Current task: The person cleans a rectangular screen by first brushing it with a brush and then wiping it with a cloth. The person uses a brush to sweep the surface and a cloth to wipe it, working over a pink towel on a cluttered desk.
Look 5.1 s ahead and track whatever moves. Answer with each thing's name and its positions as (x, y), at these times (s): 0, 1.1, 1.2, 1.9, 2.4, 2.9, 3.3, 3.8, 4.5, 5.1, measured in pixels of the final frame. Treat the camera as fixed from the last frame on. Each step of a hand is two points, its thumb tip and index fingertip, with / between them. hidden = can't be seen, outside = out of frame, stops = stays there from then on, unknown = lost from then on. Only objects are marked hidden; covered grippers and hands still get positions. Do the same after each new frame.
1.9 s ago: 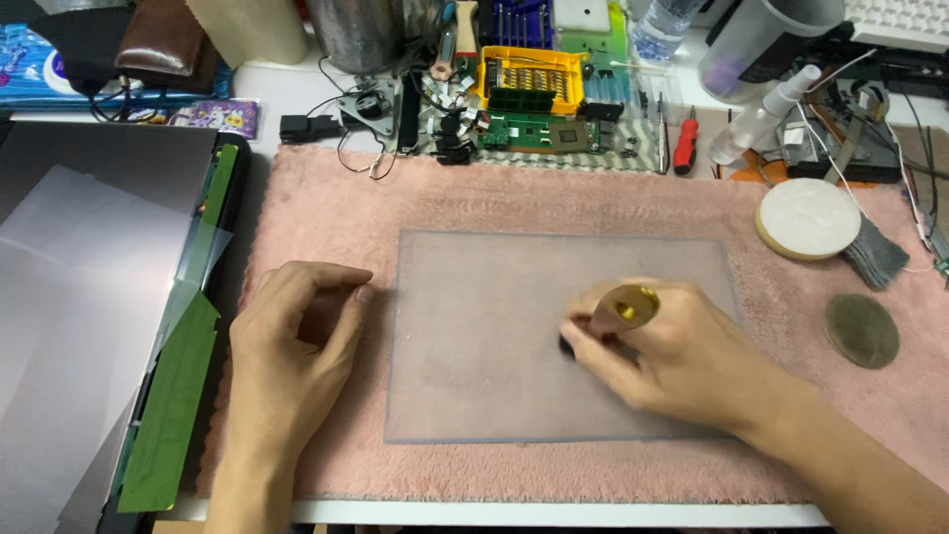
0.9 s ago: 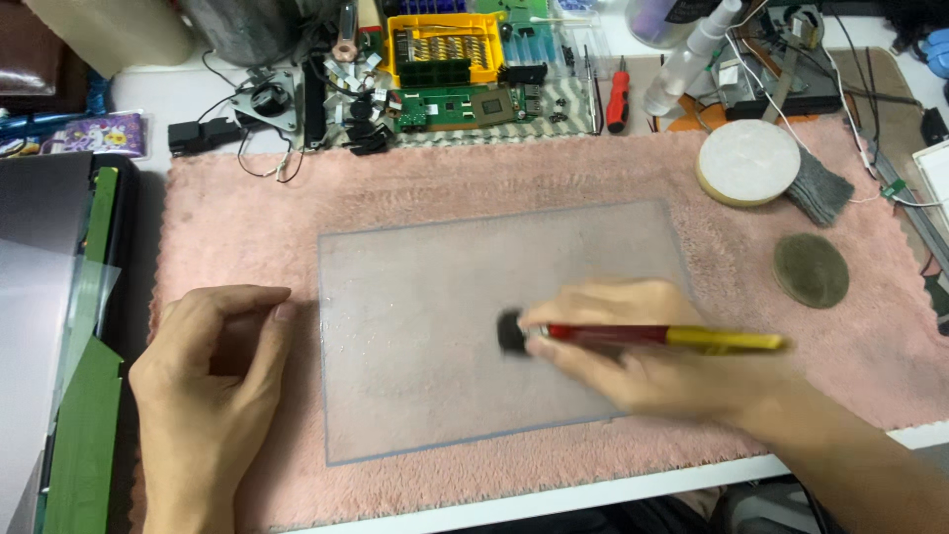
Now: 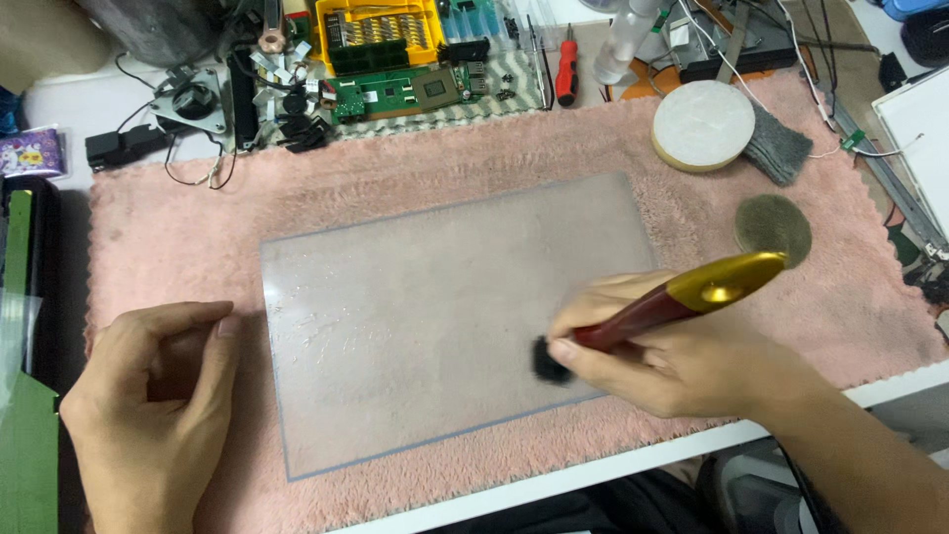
red and gold handled brush: (641, 316) (716, 288) (722, 294) (769, 304) (826, 353) (781, 336) (739, 354) (652, 364) (572, 366) (485, 422)
left hand: (225, 318)/(222, 314) (221, 317)/(218, 310) (221, 316)/(219, 312) (223, 318)/(218, 312) (217, 318)/(214, 314) (223, 318)/(221, 310) (225, 320)/(218, 311) (224, 322)/(230, 310) (205, 320)/(218, 293) (207, 323)/(219, 312)
right hand: (560, 345)/(564, 352) (607, 301)/(591, 287) (615, 329)/(600, 327) (655, 310)/(633, 284) (696, 366)/(682, 354) (663, 344)/(689, 354) (627, 348)/(626, 344) (557, 368)/(551, 361) (490, 387)/(488, 375) (420, 428)/(414, 418)

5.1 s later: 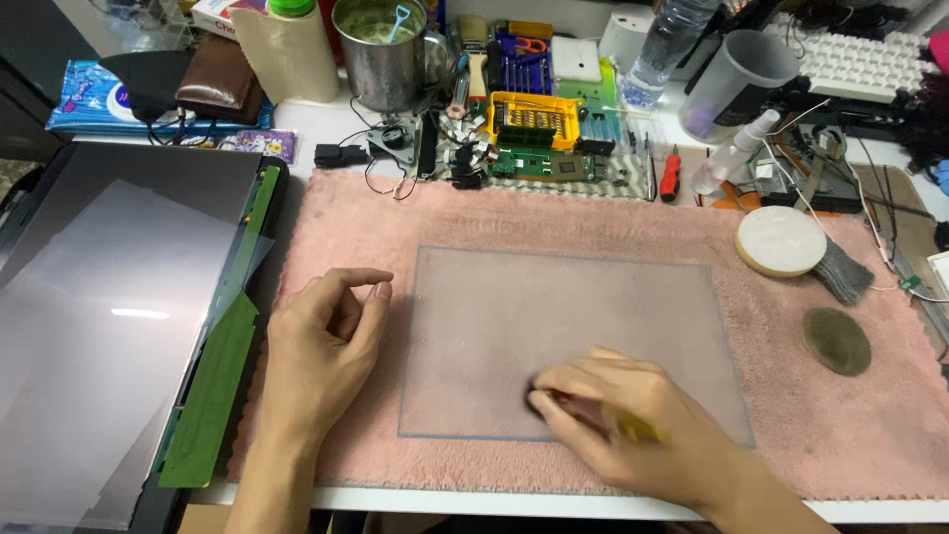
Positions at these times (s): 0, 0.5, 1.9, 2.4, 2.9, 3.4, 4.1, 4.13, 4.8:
red and gold handled brush: (596, 412) (531, 426) (464, 317) (457, 263) (472, 195) (477, 203) (504, 251) (503, 252) (499, 311)
right hand: (537, 408)/(539, 395) (458, 433)/(441, 407) (415, 361)/(418, 368) (416, 295)/(412, 294) (421, 245)/(440, 267) (427, 238)/(460, 262) (451, 274)/(454, 295) (450, 280)/(456, 301) (444, 341)/(447, 348)

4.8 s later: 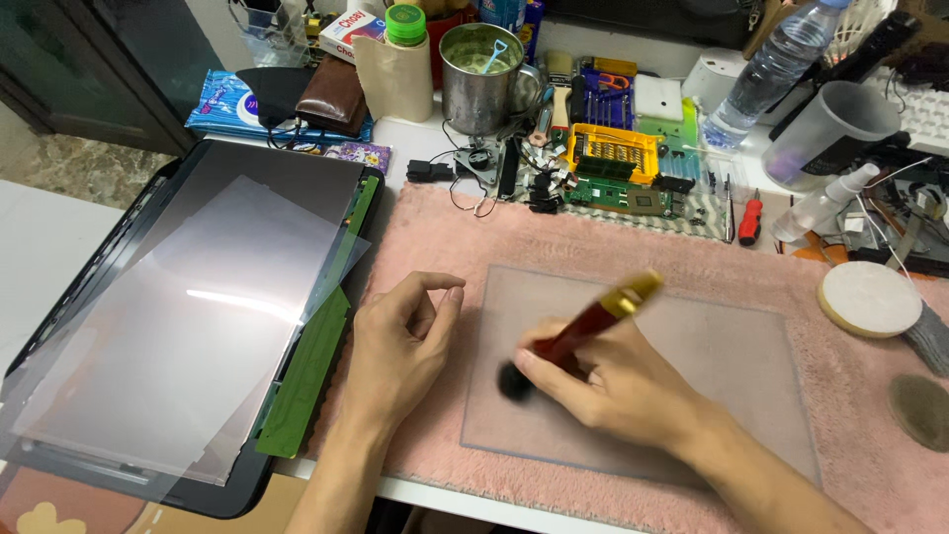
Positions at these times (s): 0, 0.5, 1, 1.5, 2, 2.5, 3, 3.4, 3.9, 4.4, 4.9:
red and gold handled brush: (577, 334) (571, 390) (596, 409) (601, 356) (586, 330) (602, 263) (609, 262) (639, 271) (639, 276) (646, 334) (628, 363)
left hand: (455, 294)/(463, 295) (455, 293)/(463, 295) (454, 295)/(462, 297) (455, 295)/(463, 296) (456, 296)/(463, 297) (457, 300)/(464, 290) (455, 300)/(462, 291) (455, 302)/(463, 292) (454, 303)/(461, 293) (453, 302)/(461, 292) (479, 312)/(471, 304)
right hand: (522, 356)/(521, 364) (527, 404)/(536, 410) (536, 428)/(531, 426) (549, 377)/(548, 378) (536, 355)/(528, 355) (554, 294)/(546, 292) (562, 277)/(543, 272) (581, 294)/(564, 286) (592, 298)/(599, 320) (581, 341)/(564, 340) (586, 382)/(597, 388)

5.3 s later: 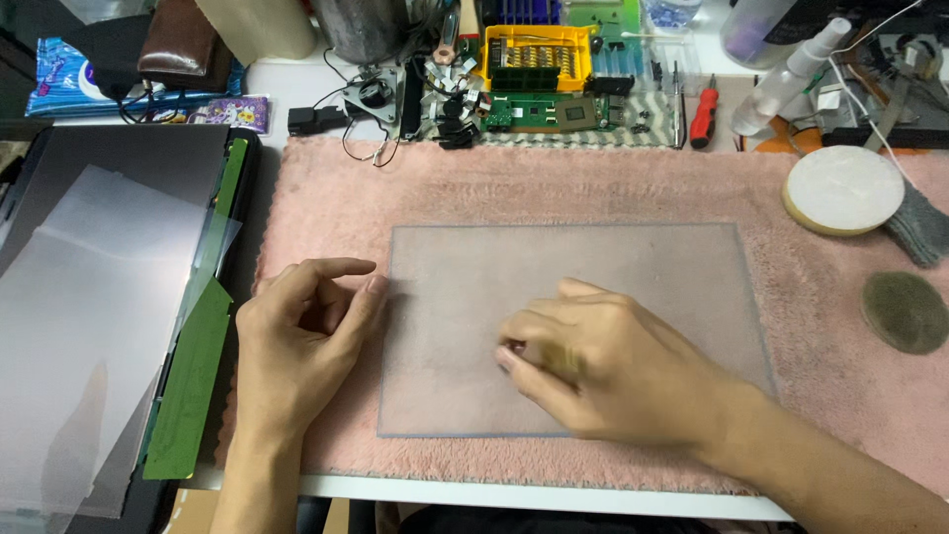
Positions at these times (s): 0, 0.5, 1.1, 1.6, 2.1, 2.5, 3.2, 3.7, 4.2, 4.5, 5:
red and gold handled brush: (543, 353) (599, 412) (646, 342) (629, 315) (637, 239) (639, 204) (696, 173) (683, 235) (732, 286) (735, 345) (787, 385)
left hand: (377, 281)/(371, 275) (369, 278)/(369, 276) (369, 281)/(370, 282) (367, 285)/(369, 287) (367, 289)/(368, 282) (369, 288)/(370, 280) (367, 286)/(370, 279) (363, 286)/(365, 278) (360, 282)/(363, 282) stops
right hand: (492, 369)/(508, 367) (515, 408)/(503, 384) (549, 352)/(532, 334) (537, 344)/(526, 336) (564, 285)/(557, 287) (567, 247)/(557, 246) (615, 221)/(600, 224) (607, 255)/(589, 249) (641, 316)/(616, 309) (637, 352)/(612, 328) (670, 399)/(637, 378)

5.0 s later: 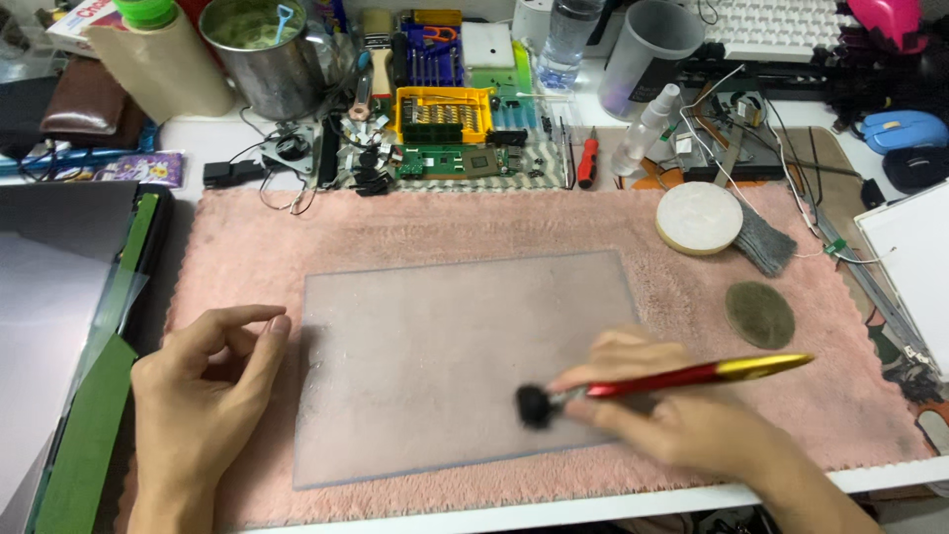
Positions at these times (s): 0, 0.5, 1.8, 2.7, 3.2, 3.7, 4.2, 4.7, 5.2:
red and gold handled brush: (660, 381) (711, 389) (703, 278) (693, 221) (666, 215) (654, 255) (670, 258) (680, 290) (710, 344)
right hand: (569, 405)/(544, 390) (611, 415)/(583, 394) (616, 314)/(594, 303) (615, 260)/(603, 261) (612, 241)/(607, 251) (600, 277)/(585, 275) (622, 295)/(612, 310) (624, 310)/(623, 321) (629, 362)/(624, 362)

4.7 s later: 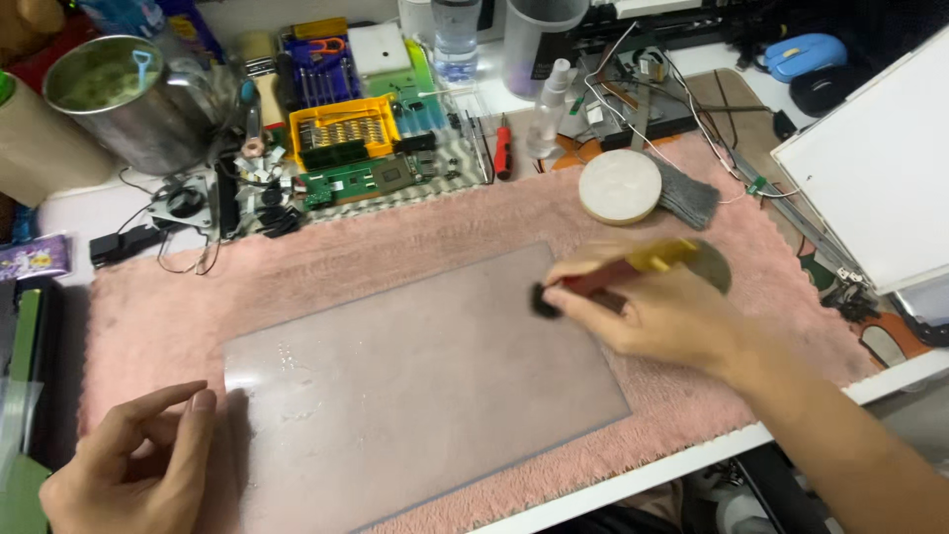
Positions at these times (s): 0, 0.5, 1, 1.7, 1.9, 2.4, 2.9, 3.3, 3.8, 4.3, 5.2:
red and gold handled brush: (608, 273) (644, 324) (648, 346) (703, 364) (684, 376) (480, 470) (494, 454) (708, 377) (243, 526) (671, 331) (355, 435)
left hand: (193, 385)/(192, 383) (193, 389)/(191, 385) (194, 388)/(186, 383) (193, 411)/(196, 408) (198, 406)/(201, 407) (173, 408)/(183, 410) (163, 411)/(176, 412) (167, 407)/(181, 408) (137, 410)/(160, 404) (148, 415)/(175, 405) (152, 398)/(169, 385)
right hand: (557, 305)/(561, 314) (569, 359)/(567, 358) (589, 374)/(609, 384) (629, 398)/(633, 387) (607, 404)/(599, 387) (375, 514)/(375, 492) (411, 506)/(424, 490) (632, 407)/(632, 399) outside (595, 378)/(583, 364) (306, 498)/(315, 482)

